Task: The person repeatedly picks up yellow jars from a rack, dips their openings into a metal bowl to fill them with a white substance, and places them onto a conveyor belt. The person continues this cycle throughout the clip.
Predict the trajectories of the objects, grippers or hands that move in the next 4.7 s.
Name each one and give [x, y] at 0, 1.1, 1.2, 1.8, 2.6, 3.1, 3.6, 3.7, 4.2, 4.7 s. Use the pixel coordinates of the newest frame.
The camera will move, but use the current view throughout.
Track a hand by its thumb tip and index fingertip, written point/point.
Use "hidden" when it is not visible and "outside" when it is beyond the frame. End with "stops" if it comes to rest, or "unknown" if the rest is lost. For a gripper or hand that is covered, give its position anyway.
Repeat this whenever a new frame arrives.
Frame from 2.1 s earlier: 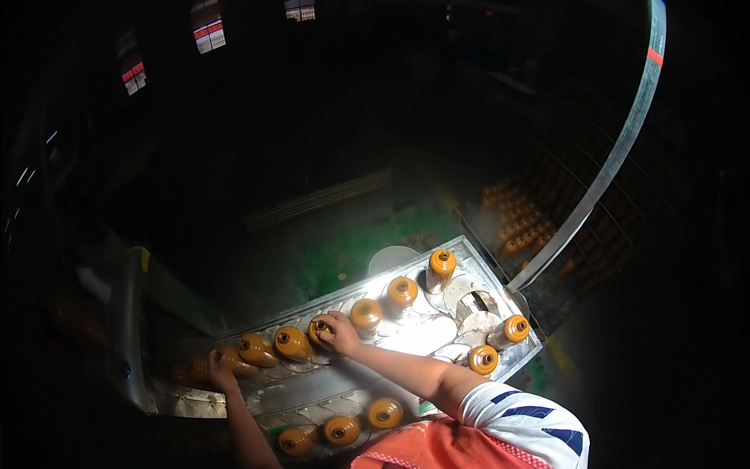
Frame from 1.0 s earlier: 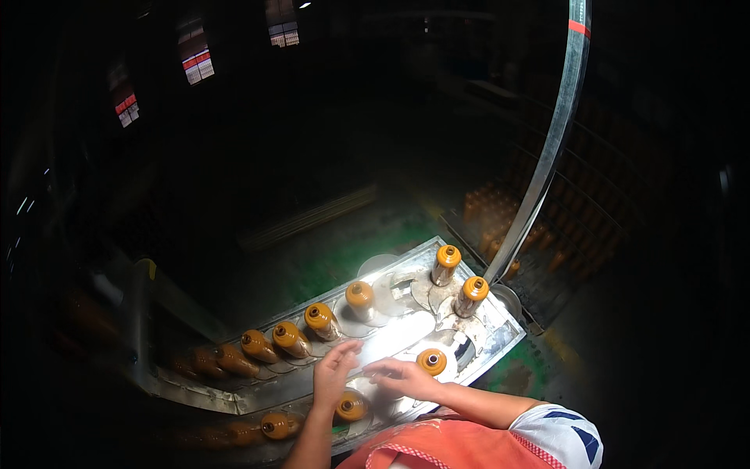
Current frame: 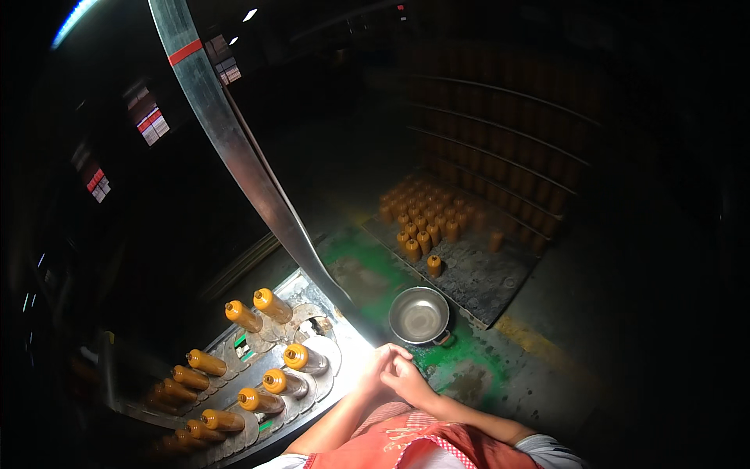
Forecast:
yellow jar: [412, 250] [412, 250] [412, 250] [412, 250] [412, 250] [421, 244] [411, 248] [412, 250] [417, 292] [392, 299]
yellow jar: hidden [479, 239] [479, 239] [479, 239] [479, 239] [483, 235] [490, 241] [488, 250] [473, 291] [430, 274]
left hand: [387, 347]/[409, 359] [475, 181]/[480, 191] [471, 177]/[477, 187] [455, 180]/[466, 187] [433, 241]/[426, 235] [431, 235]/[426, 226] [417, 234]/[408, 227] [411, 231]/[399, 226] [398, 264]/[405, 255] [391, 281]/[399, 269]
right hand: [380, 375]/[377, 366] [473, 201]/[470, 197] [471, 200]/[466, 196] [461, 195]/[454, 196] [462, 221]/[456, 212] [463, 217]/[457, 209] [474, 201]/[469, 194] [475, 197]/[470, 194] [440, 223]/[438, 234] [420, 236]/[413, 246]

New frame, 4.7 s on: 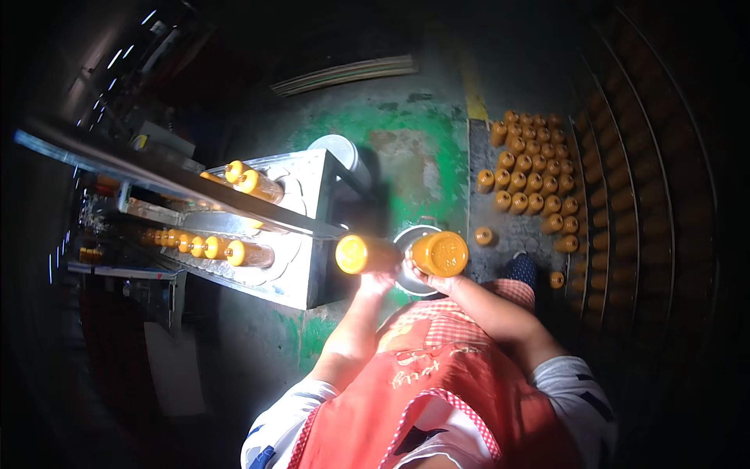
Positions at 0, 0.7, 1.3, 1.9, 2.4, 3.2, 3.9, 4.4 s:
yellow jar: [367, 254] [383, 235] [294, 337] [214, 326] [200, 321] [211, 321] hidden hidden
yellow jar: [439, 254] [493, 220] [480, 335] [342, 313] [341, 321] [353, 336] [316, 315] [258, 308]
left hand: [370, 249]/[386, 247] [380, 237]/[392, 231] [270, 321]/[291, 321] [191, 343]/[202, 338] [178, 336]/[189, 334] [202, 346]/[222, 347] [207, 344]/[232, 348] [176, 305]/[193, 307]
right hand: [436, 240]/[415, 245] [461, 229]/[448, 213] [457, 357]/[444, 350] [299, 352]/[271, 334] [286, 378]/[260, 362] [306, 425]/[293, 410] [275, 405]/[256, 389] [206, 355]/[192, 349]

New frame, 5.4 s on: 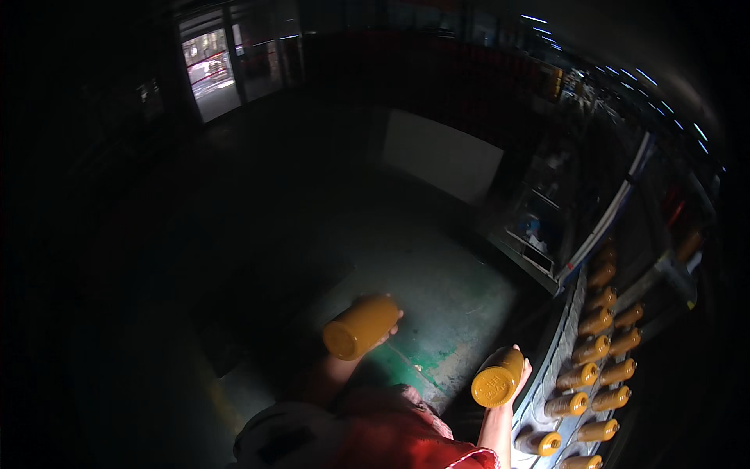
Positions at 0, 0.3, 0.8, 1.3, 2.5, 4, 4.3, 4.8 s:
yellow jar: [361, 326] [364, 316] [343, 283] [348, 269] [379, 242] [619, 361] [622, 350] [626, 313]
yellow jar: [498, 378] [518, 330] [520, 301] [519, 297] [513, 328] [527, 443] [575, 422] [596, 391]
yellow jar: hidden hidden hidden hidden hidden [607, 400] [607, 400] [617, 372]
left hand: [363, 297]/[388, 296] [354, 291]/[375, 281] [324, 253]/[348, 243] [334, 230]/[355, 225] [406, 220]/[425, 223] [610, 360]/[618, 368] [614, 349]/[624, 357] [642, 350]/[646, 352]
right hand: [528, 359]/[514, 348] [528, 312]/[517, 306] [500, 273]/[487, 269] [494, 266]/[482, 263] [532, 329]/[524, 318] outside [577, 448]/[572, 463] [603, 408]/[604, 424]

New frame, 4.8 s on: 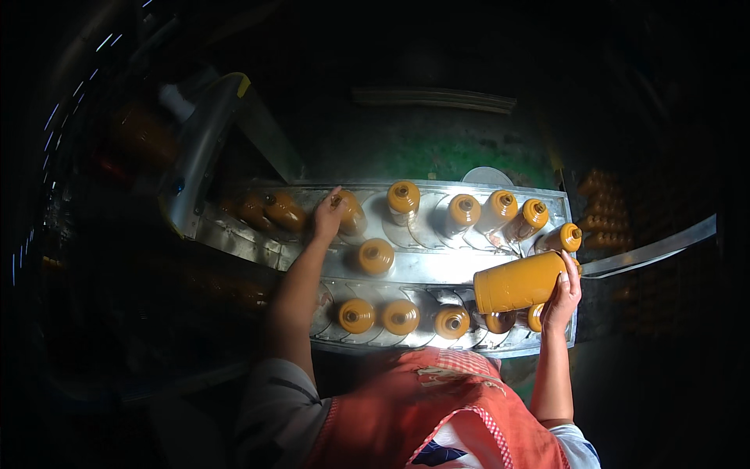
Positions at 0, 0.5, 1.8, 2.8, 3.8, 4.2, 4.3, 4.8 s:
yellow jar: [521, 283] [509, 286] [405, 270] [354, 256] [276, 315] [300, 332] [332, 346] hidden
yellow jar: [347, 212] [295, 213] [299, 214] [270, 300] [247, 305] [261, 315] [278, 323] hidden
left hand: [345, 200]/[337, 187] [286, 198]/[275, 184] [293, 207]/[288, 194] [255, 293]/[247, 281] [246, 302]/[240, 283] [253, 317]/[245, 295] [259, 351]/[260, 335] [450, 465]/[450, 467]
right hand: [563, 272]/[563, 252] [548, 284]/[553, 261] [399, 295]/[386, 267] [376, 274]/[366, 233] [275, 339]/[260, 316] [298, 364]/[284, 340] [343, 399]/[333, 379] outside

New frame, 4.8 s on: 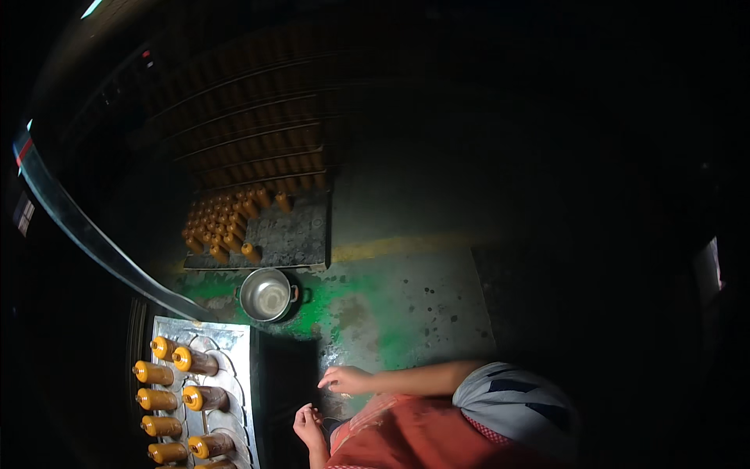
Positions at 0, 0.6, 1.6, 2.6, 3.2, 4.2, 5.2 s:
yellow jar: hidden hidden [228, 247] [228, 247] [225, 247] [266, 302] [265, 302]
yellow jar: hidden hidden [231, 236] [231, 236] [229, 236] [268, 265] [268, 257]
left hand: [305, 407]/[310, 405] [350, 280]/[353, 280] [293, 282]/[298, 281] [238, 244]/[229, 241] [233, 246]/[226, 240] [256, 309]/[256, 303] [256, 304]/[257, 302]
right hand: [332, 389]/[320, 387] [375, 286]/[369, 280] [314, 216]/[309, 218] [241, 224]/[236, 225] [232, 239]/[223, 238] [258, 272]/[259, 279] [257, 266]/[259, 273]

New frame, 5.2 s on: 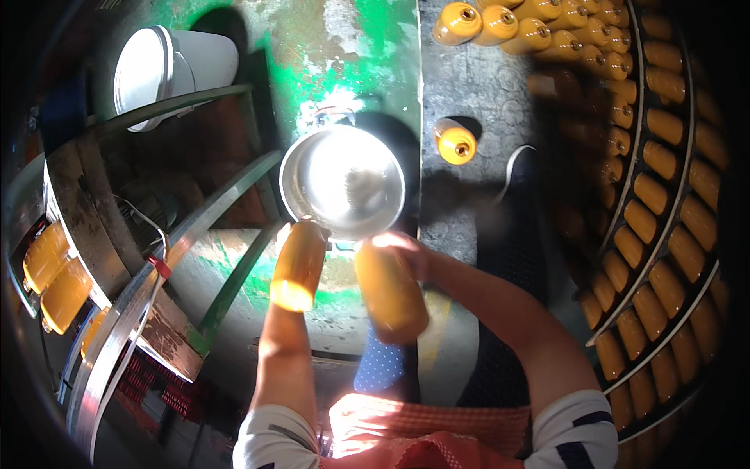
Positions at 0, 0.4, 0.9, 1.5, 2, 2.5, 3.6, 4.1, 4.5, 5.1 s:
yellow jar: [299, 265] [313, 220] [441, 67] [453, 86] stops
yellow jar: [390, 291] [507, 221] [512, 118] stops
yellow jar: [457, 23] [457, 23] [457, 23] [453, 23] [413, 30] [328, 262] [279, 273] [324, 263] [443, 194] [474, 182]
yellow jar: [551, 84] [551, 84] [551, 84] [552, 86] [580, 105] [430, 271] [387, 301] [454, 283] [509, 181] [511, 184]
left hand: [300, 233]/[310, 226] [296, 173]/[318, 167] [454, 87]/[456, 64] [463, 49]/[475, 25] [413, 46]/[404, 18] [300, 224]/[313, 214] [299, 244]/[318, 237] [352, 237]/[363, 232] [446, 210]/[454, 189] [480, 202]/[493, 194]
right hand: [379, 248]/[362, 249] [530, 181]/[511, 168] [496, 130]/[503, 113] [543, 98]/[552, 75] [584, 119]/[596, 99] [453, 242]/[432, 225] [380, 258]/[362, 261] [478, 249]/[463, 234] [502, 188]/[512, 172] [515, 205]/[524, 186]

